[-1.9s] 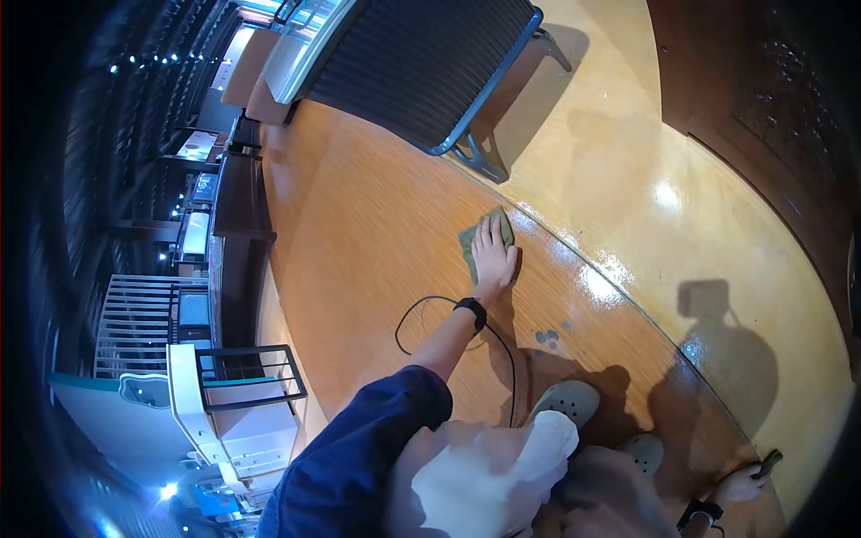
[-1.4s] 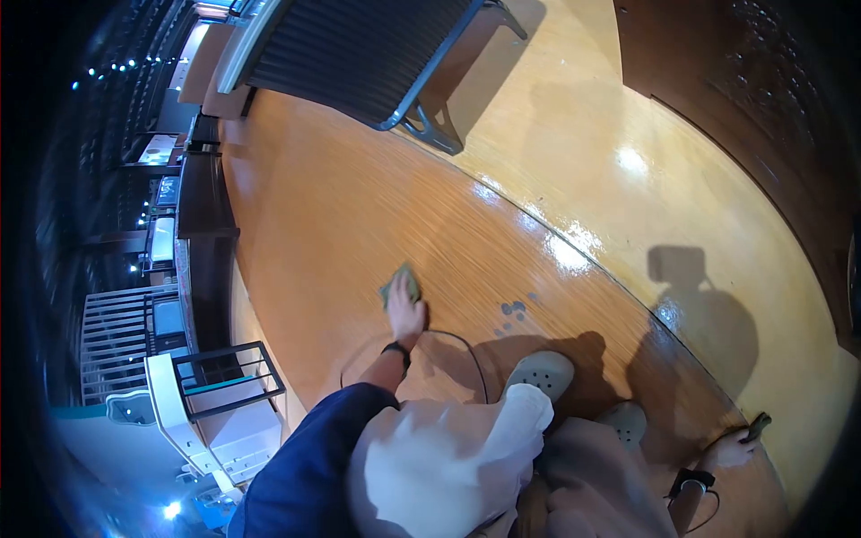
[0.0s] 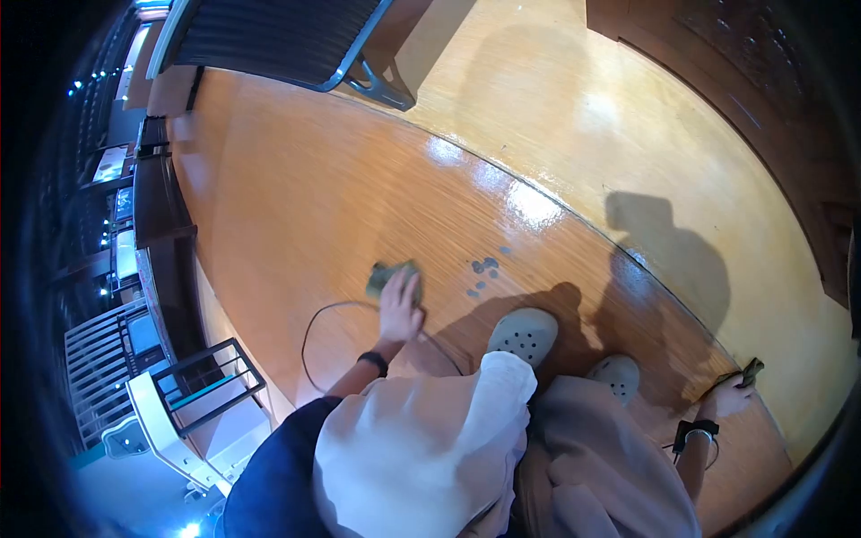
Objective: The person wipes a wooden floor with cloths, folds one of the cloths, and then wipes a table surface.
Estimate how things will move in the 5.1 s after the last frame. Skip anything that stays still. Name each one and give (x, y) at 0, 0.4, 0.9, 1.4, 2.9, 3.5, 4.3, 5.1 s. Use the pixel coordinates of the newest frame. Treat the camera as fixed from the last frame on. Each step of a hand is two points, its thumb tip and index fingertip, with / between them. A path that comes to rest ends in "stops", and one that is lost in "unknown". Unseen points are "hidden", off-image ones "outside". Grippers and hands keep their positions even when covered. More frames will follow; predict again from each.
olive green cloth: (393, 281) (347, 294) (513, 249) (445, 189) (511, 223) (543, 186) (516, 211) (686, 210)
olive green cloth: (749, 371) (750, 372) (750, 371) (737, 379) (676, 420) (676, 419) (670, 420) (664, 419)
left hand: (418, 309)/(415, 275) (356, 287)/(339, 288) (547, 277)/(559, 242) (465, 192)/(458, 159) (547, 238)/(556, 204) (571, 203)/(580, 170) (525, 224)/(527, 194) (696, 206)/(692, 193)
right hand: (743, 375)/(752, 383) (744, 373)/(754, 382) (744, 375)/(754, 382) (728, 387)/(739, 389) (665, 428)/(682, 426) (665, 427)/(681, 426) (653, 426)/(674, 423) (649, 422)/(671, 420)

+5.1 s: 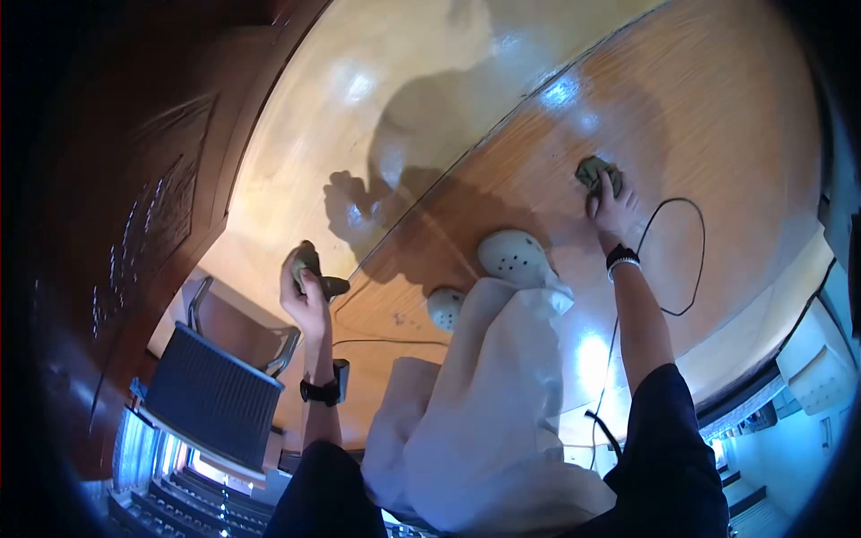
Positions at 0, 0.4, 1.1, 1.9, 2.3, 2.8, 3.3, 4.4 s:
olive green cloth: (311, 270) (377, 429) outside outside outside outside outside (273, 501)
olive green cloth: (597, 176) (581, 327) (612, 493) (650, 516) (639, 514) outside outside (299, 520)
left hand: (304, 268)/(301, 251) (359, 412)/(366, 407) (372, 528)/(376, 515) outside outside outside outside (264, 500)/(261, 488)
right hand: (594, 195)/(601, 169) (580, 308)/(577, 299) (610, 487)/(610, 477) (654, 512)/(649, 502) (644, 509)/(636, 503) outside/(599, 529) outside (298, 527)/(294, 511)

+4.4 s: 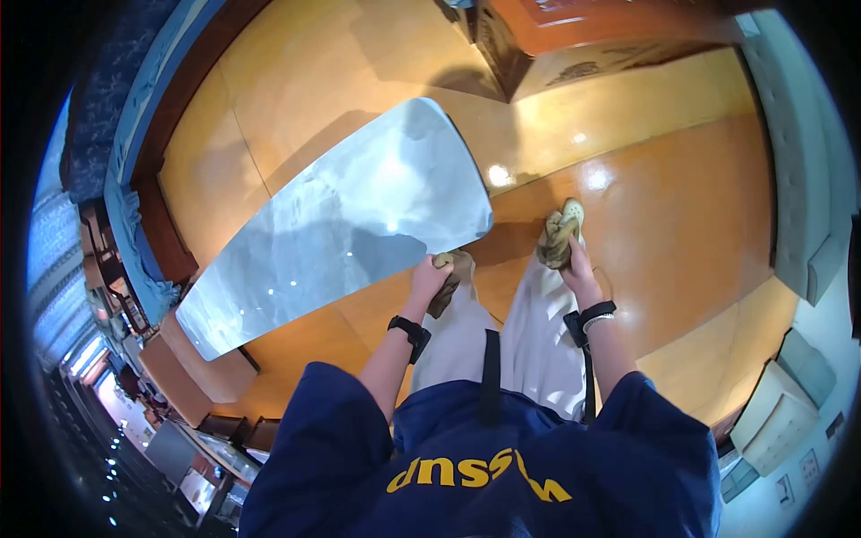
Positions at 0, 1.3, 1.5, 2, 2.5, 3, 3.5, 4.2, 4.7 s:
olive green cloth: (452, 276) (408, 202) (384, 179) (422, 249) (331, 233) (299, 274) (308, 190) (383, 269) (304, 255)
olive green cloth: (557, 238) (433, 133) (428, 133) (463, 231) (464, 112) (331, 214) (450, 182) (461, 160) (352, 218)
left hand: (450, 267)/(440, 261) (404, 213)/(397, 188) (384, 191)/(380, 167) (426, 264)/(437, 246) (331, 245)/(321, 220) (301, 276)/(285, 261) (313, 190)/(295, 180) (379, 286)/(387, 260) (303, 260)/(292, 237)
right hand: (565, 235)/(555, 230) (434, 133)/(429, 111) (435, 144)/(425, 122) (483, 241)/(467, 230) (446, 118)/(446, 104) (330, 235)/(320, 225) (450, 200)/(438, 180) (456, 176)/(451, 151) (345, 229)/(336, 211)

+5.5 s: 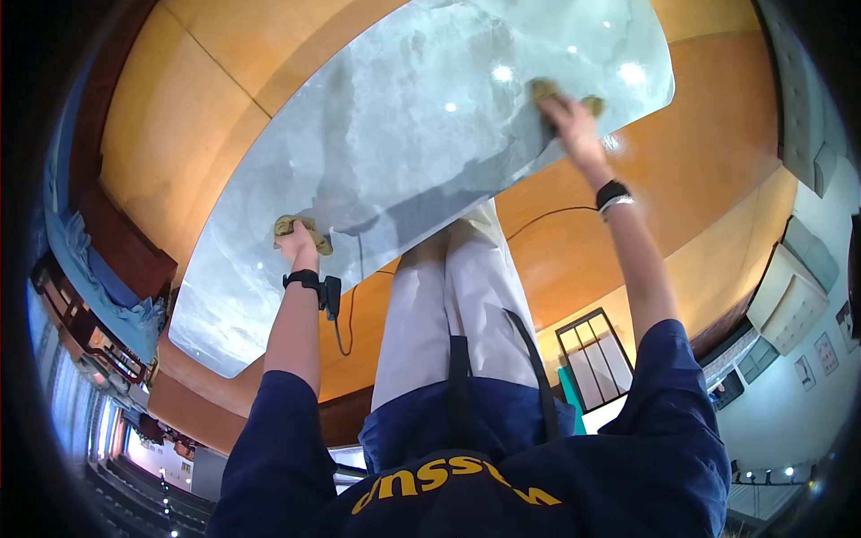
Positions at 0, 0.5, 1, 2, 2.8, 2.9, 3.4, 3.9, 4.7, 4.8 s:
olive green cloth: (303, 233) (318, 204) (385, 59) (349, 223) (255, 235) (256, 225) (335, 145) (342, 180) (289, 226) (286, 255)
olive green cloth: (560, 101) (521, 127) (605, 102) (450, 52) (357, 215) (399, 174) (536, 19) (408, 40) (452, 156) (466, 131)
left hand: (297, 220)/(283, 233) (299, 194)/(301, 197) (388, 47)/(359, 36) (352, 242)/(343, 204) (249, 227)/(237, 233) (254, 214)/(235, 218) (346, 168)/(323, 123) (341, 203)/(340, 153) (286, 240)/(287, 205) (284, 266)/(284, 235)
right hand: (563, 124)/(545, 103) (513, 150)/(505, 126) (599, 123)/(591, 101) (431, 64)/(426, 37) (368, 239)/(350, 232) (408, 199)/(387, 188) (516, 34)/(532, 9) (379, 58)/(369, 36) (454, 180)/(436, 157) (455, 149)/(448, 120)

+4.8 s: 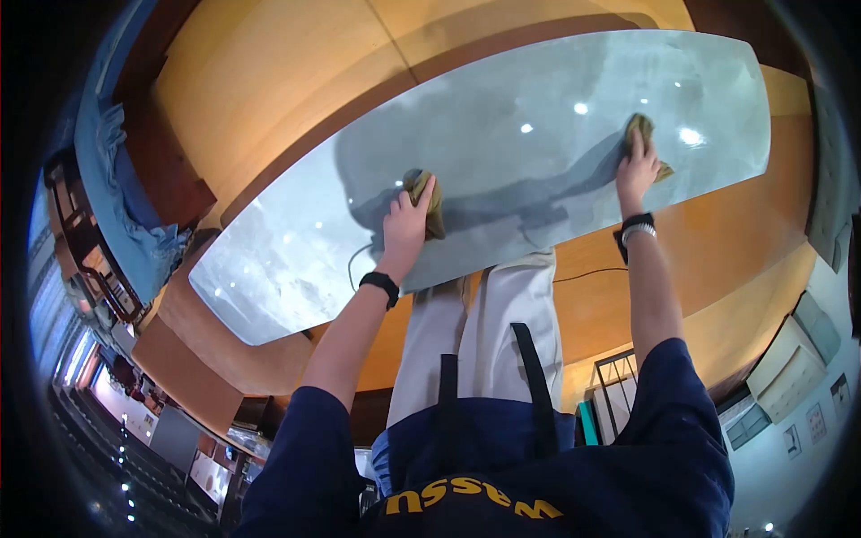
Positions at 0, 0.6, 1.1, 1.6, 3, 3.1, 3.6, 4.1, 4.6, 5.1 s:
olive green cloth: (424, 202) (329, 256) (381, 138) (538, 187) (315, 172) (342, 163) (421, 230) (347, 301) (276, 304) (317, 234)
olive green cloth: (643, 144) (373, 197) (587, 172) (677, 175) (548, 112) (561, 93) (557, 94) (309, 195) (335, 301) (483, 215)
left hand: (412, 215)/(432, 178) (333, 262)/(307, 229) (385, 141)/(368, 105) (537, 199)/(567, 181) (317, 180)/(305, 147) (341, 172)/(337, 138) (420, 239)/(442, 213) (340, 312)/(346, 286) (277, 310)/(264, 285) (316, 243)/(314, 217)
right hand: (626, 155)/(632, 129) (374, 232)/(359, 222) (586, 201)/(572, 182) (660, 183)/(672, 162) (537, 136)/(539, 101) (549, 113)/(553, 79) (541, 109)/(544, 77) (299, 214)/(281, 199) (343, 322)/(326, 314) (470, 225)/(473, 200)

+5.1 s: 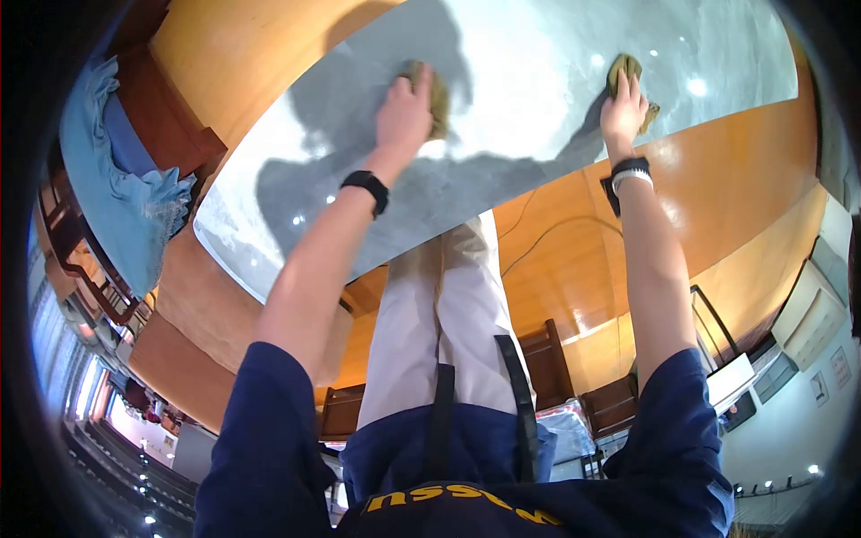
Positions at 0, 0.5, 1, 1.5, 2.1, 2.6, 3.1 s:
olive green cloth: (425, 98) (443, 227) (369, 101) (379, 105) (358, 179) stops
olive green cloth: (628, 87) (456, 156) (674, 90) (513, 168) (573, 9) (500, 201) (617, 56)
left hand: (421, 112)/(426, 73) (425, 241)/(451, 218) (370, 110)/(353, 69) (374, 115)/(358, 70) (348, 194)/(349, 149) stops
right hand: (612, 101)/(618, 71) (453, 183)/(432, 167) (657, 104)/(655, 76) (506, 187)/(489, 163) (559, 20)/outside (508, 229)/(482, 222) (618, 75)/(621, 45)

